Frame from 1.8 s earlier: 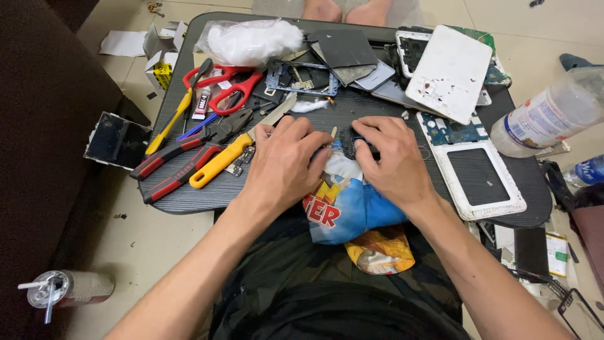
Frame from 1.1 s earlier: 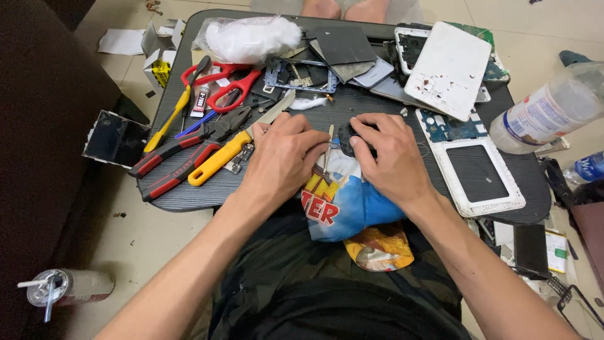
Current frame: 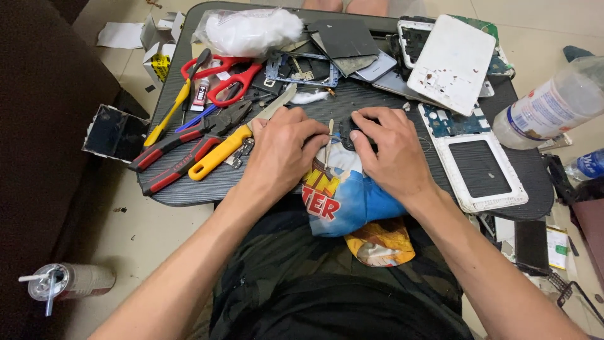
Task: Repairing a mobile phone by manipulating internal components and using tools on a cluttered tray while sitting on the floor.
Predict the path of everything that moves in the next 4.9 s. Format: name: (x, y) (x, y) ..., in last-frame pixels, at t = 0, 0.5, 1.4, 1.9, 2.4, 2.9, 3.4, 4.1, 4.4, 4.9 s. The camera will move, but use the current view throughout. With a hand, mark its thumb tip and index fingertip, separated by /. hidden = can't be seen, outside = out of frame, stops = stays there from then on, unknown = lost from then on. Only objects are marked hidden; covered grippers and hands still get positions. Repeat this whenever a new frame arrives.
black plastic phone frame: (353, 135) (354, 133) (359, 135) (359, 120) (359, 121) (368, 130) (363, 134) (378, 125) (377, 128) (376, 136)
curved-tip silver tweezers: (331, 135) (327, 133) (317, 120) (313, 104) (331, 121) (316, 116) (318, 113) (264, 146) stops
straight metal tweezers: (328, 144) (328, 144) (328, 144) (328, 144) (328, 144) (328, 144) (328, 144) (334, 136) (328, 100) (329, 125)
tiny cotton wad: (407, 107) (407, 107) (407, 107) (407, 107) (407, 107) (407, 107) (407, 107) (407, 107) (407, 107) (388, 114)
left hand: (325, 138)/(326, 135) (321, 137)/(323, 133) (321, 128)/(321, 122) (316, 116)/(314, 105) (335, 128)/(337, 124) (319, 122)/(317, 116) (311, 128)/(311, 115) (332, 144)/(343, 150) (322, 112)/(333, 101) (324, 131)/(331, 125)
right hand: (354, 132)/(352, 115) (345, 133)/(352, 116) (348, 141)/(358, 114) (365, 115)/(373, 119) (360, 118)/(370, 128) (353, 122)/(367, 130) (345, 139)/(361, 121) (359, 129)/(378, 115) (358, 129)/(372, 125) (403, 115)/(400, 105)

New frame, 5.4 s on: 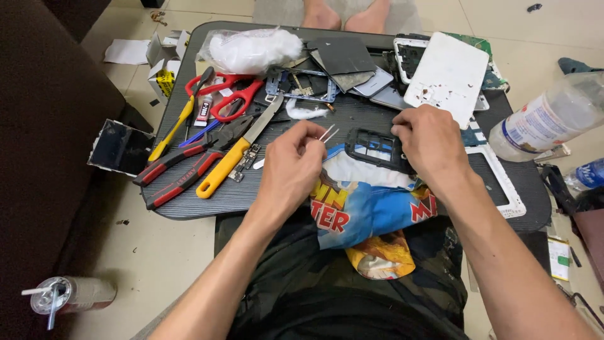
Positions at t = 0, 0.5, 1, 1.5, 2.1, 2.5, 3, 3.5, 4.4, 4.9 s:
black plastic phone frame: (377, 149) (377, 149) (377, 149) (375, 150) (369, 147) (369, 152) (368, 150) stops
straight metal tweezers: (322, 140) (329, 147) (328, 151) (330, 154) (327, 143) (340, 148) (329, 142) (341, 150) (333, 146) (334, 146)
tiny cotton wad: (368, 134) (349, 140) (350, 145) (346, 146) (337, 136) (338, 136) (338, 136) (350, 144) (342, 141) (341, 140)
left hand: (317, 149)/(331, 141) (335, 146)/(339, 143) (336, 150)/(341, 148) (336, 149)/(337, 151) (332, 142)/(330, 141) (339, 148)/(338, 147) (328, 141)/(327, 142) (342, 149)/(340, 151) (337, 148)/(338, 149) (337, 149)/(336, 151)
right hand: (400, 127)/(397, 123) (356, 147)/(353, 138) (356, 149)/(357, 141) (369, 161)/(372, 128) (359, 146)/(365, 138) (358, 146)/(364, 142) (354, 148)/(363, 141) (353, 149)/(363, 142) (352, 151)/(363, 144) (351, 153)/(362, 141)

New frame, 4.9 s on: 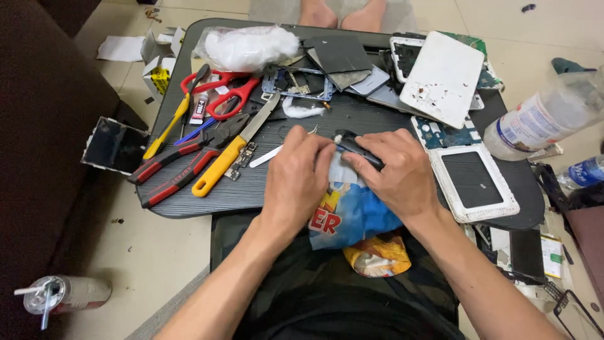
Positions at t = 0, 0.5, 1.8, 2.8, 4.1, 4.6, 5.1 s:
left hand: (333, 147)/(333, 149) (327, 147)/(325, 149) (328, 162)/(323, 164) (318, 148)/(316, 149) (330, 152)/(327, 153) (331, 149)/(326, 152) (335, 143)/(329, 146)
right hand: (347, 151)/(358, 140) (350, 151)/(354, 136) (338, 157)/(352, 131) (340, 159)/(351, 133) (339, 164)/(350, 135) stops

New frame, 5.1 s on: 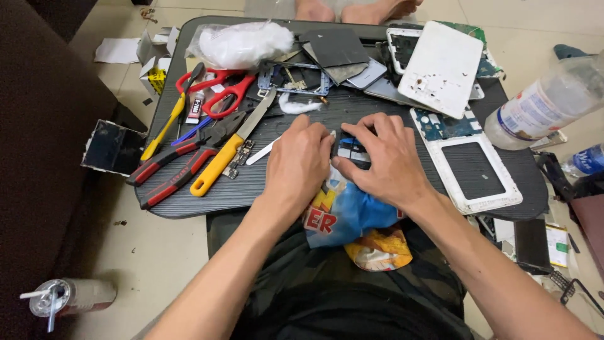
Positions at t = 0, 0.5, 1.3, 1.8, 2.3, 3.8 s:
black plastic phone frame: (355, 150) (359, 161) (358, 162) (357, 160) (360, 160) (359, 151)
straight metal tweezers: (328, 139) (328, 155) stops
tiny cotton wad: (333, 133) (331, 150) (329, 151) (328, 146) (333, 148) (343, 147)
left hand: (329, 139)/(323, 143) (328, 156)/(325, 158) (326, 161)/(322, 164) (327, 152)/(323, 155) (329, 153)/(323, 153) (335, 159)/(335, 151)
right hand: (337, 162)/(344, 131) (342, 174)/(340, 140) (338, 176)/(338, 141) (339, 172)/(338, 138) (341, 170)/(341, 136) (345, 146)/(345, 145)

